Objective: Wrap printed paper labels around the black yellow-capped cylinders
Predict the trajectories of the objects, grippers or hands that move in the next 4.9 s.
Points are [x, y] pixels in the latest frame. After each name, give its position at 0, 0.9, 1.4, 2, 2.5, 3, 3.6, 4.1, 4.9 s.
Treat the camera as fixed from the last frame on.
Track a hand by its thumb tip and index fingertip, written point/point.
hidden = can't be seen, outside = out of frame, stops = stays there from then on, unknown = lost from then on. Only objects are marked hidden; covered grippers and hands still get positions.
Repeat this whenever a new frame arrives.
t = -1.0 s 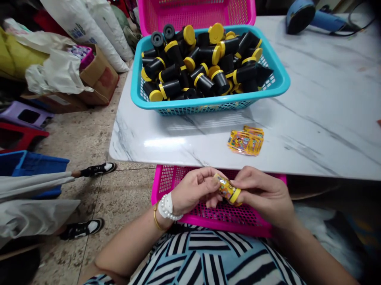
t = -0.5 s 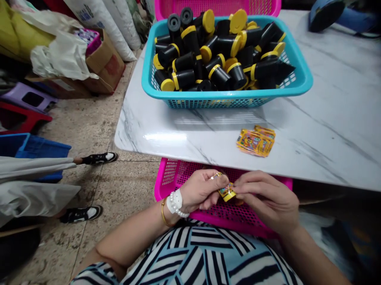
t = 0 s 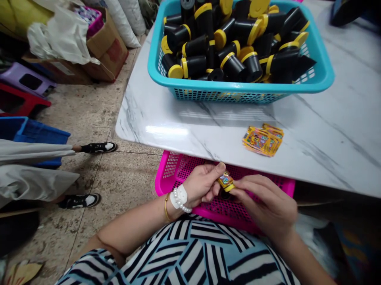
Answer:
labeled black cylinder with yellow cap: [226, 180] [232, 180] [236, 185] [229, 191] [228, 196] [232, 194] [224, 199] stops
yellow printed label sleeve: hidden hidden hidden hidden hidden hidden [261, 136] [249, 138] [247, 156]
left hand: [226, 163]/[221, 182] [242, 179]/[229, 196] [238, 175]/[232, 183] [243, 203]/[242, 190] [244, 201]/[231, 194] [243, 192]/[235, 192] [225, 178]/[216, 168] [249, 146]/[238, 142] [237, 153]/[239, 162]
right hand: [234, 190]/[232, 184] [240, 186]/[242, 184] [242, 196]/[245, 181] [241, 200]/[240, 188] [242, 201]/[241, 195] [245, 202]/[248, 199] [268, 159]/[269, 145] [256, 154]/[254, 148] [255, 147]/[251, 172]

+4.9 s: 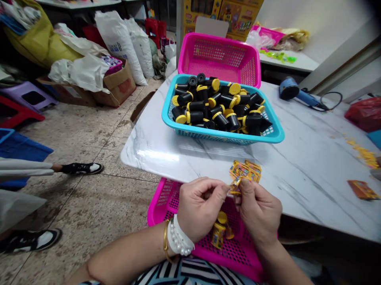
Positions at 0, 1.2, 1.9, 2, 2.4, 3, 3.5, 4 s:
black cylinder with yellow cap: [252, 120] [252, 120] [252, 120] [252, 120] [252, 120] [254, 115] [257, 158] [242, 161]
yellow printed label sleeve: [235, 187] [224, 191] [226, 183] [225, 184] [217, 176] [219, 155] [224, 156] [224, 162]
left hand: [228, 184]/[229, 192] [220, 185]/[217, 197] [216, 186]/[217, 187] [217, 185]/[216, 184] [226, 182]/[216, 180] [221, 151]/[216, 158] [224, 154]/[217, 160] [224, 157]/[217, 162]
right hand: [240, 180]/[240, 202] [228, 185]/[229, 186] [231, 181]/[233, 185] [230, 182]/[232, 187] [225, 178]/[225, 186] [249, 121]/[248, 112] [257, 162]/[260, 148] [240, 165]/[248, 156]

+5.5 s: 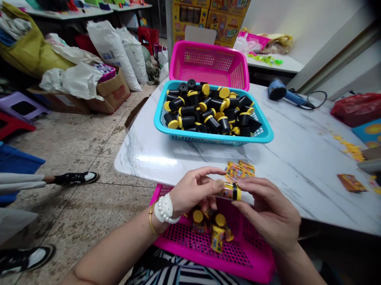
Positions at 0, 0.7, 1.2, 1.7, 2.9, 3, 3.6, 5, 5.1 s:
black cylinder with yellow cap: [231, 191] [223, 196] [223, 204] [229, 206] [220, 211] [218, 212] [169, 203] hidden hidden
yellow printed label sleeve: [226, 190] [219, 196] [220, 202] [226, 204] [219, 208] [217, 208] hidden hidden hidden
yellow printed label sleeve: hidden hidden hidden hidden hidden hidden [237, 171] [251, 121] [249, 125]
left hand: [231, 183]/[231, 177] [234, 204]/[228, 194] [232, 215]/[231, 202] [225, 202]/[225, 207] [226, 204]/[222, 225] [225, 206]/[220, 225] [220, 195]/[216, 196] [245, 116]/[241, 126] [246, 115]/[241, 125]
right hand: [235, 200]/[238, 186] [227, 204]/[230, 194] [225, 212]/[228, 204] [236, 216]/[238, 210] [227, 225]/[223, 220] [227, 225]/[224, 214] [241, 177]/[241, 181] [254, 124]/[251, 141] [253, 125]/[250, 139]

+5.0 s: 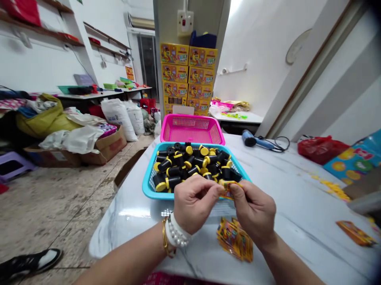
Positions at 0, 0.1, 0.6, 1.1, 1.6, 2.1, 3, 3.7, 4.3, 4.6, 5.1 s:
black cylinder with yellow cap: hidden hidden hidden [240, 175] [227, 173] [226, 174] [224, 182] [210, 181] [216, 182] [211, 183] [218, 173]
yellow printed label sleeve: [227, 186] [227, 189] [222, 183] [207, 169] [208, 168] [209, 172] [214, 178] [207, 180] [213, 181] [209, 182] [216, 172]
left hand: [220, 185]/[220, 191] [220, 183]/[219, 190] [223, 181]/[217, 187] [206, 166]/[205, 171] [208, 167]/[204, 171] [209, 168]/[206, 173] [211, 169]/[212, 175] [225, 183]/[219, 174] [222, 187]/[220, 178] [218, 178]/[212, 181] [218, 173]/[212, 167]
right hand: [231, 187]/[233, 203] [231, 189]/[231, 202] [229, 182]/[227, 194] [235, 176]/[240, 171] [227, 175]/[224, 161] [226, 177]/[226, 168] [221, 184]/[225, 177] [218, 190]/[216, 179] [222, 191]/[223, 178] [219, 191]/[218, 183] [223, 184]/[227, 175]

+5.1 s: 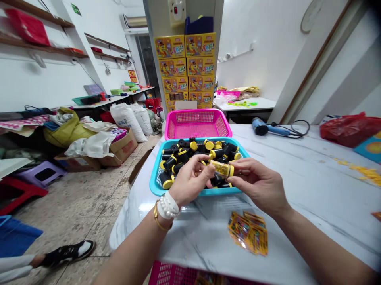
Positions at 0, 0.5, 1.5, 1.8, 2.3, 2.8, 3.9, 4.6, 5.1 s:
black cylinder with yellow cap: [222, 169] [220, 177] [224, 175] [220, 173] [219, 178] [224, 186] [221, 186] [218, 176] [222, 180]
yellow printed label sleeve: [220, 168] [218, 176] [223, 175] [218, 173] [218, 177] [223, 184] [220, 184] [216, 175] [220, 180]
left hand: [221, 168]/[216, 162] [228, 183]/[228, 173] [224, 180]/[224, 168] [222, 181]/[225, 166] [227, 185]/[229, 175] [223, 172]/[223, 181] [225, 175]/[222, 190] [225, 177]/[221, 174] [231, 190]/[232, 178]
right hand: [229, 180]/[232, 170] [227, 177]/[226, 176] [229, 173]/[228, 177] [226, 177]/[226, 173] [223, 182]/[224, 176] [231, 189]/[232, 183] [233, 195]/[229, 192] [224, 187]/[228, 178] [229, 177]/[230, 186]

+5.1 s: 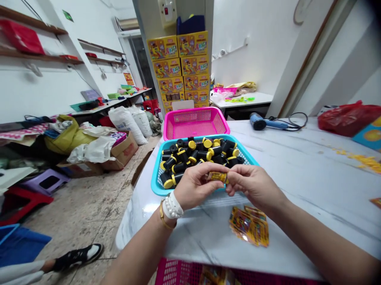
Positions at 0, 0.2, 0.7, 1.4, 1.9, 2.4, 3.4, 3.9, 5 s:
black cylinder with yellow cap: [219, 177] [217, 173] [216, 173] [220, 175] [226, 185] [225, 185] [219, 174] [229, 185] outside
yellow printed label sleeve: [218, 177] [216, 173] [214, 172] [218, 175] [225, 184] [224, 183] [216, 173] [226, 185] outside
left hand: [228, 185]/[229, 174] [229, 178]/[222, 161] [225, 176]/[220, 171] [229, 178]/[222, 173] [223, 173]/[221, 189] [224, 176]/[220, 184] [225, 177]/[222, 172] [229, 182]/[224, 182] [227, 178]/[219, 186]
right hand: [225, 174]/[227, 182] [226, 170]/[226, 177] [226, 172]/[225, 177] [226, 177]/[226, 174] [232, 189]/[232, 180] [228, 190]/[227, 186] [223, 184]/[225, 171] [231, 188]/[229, 180] outside

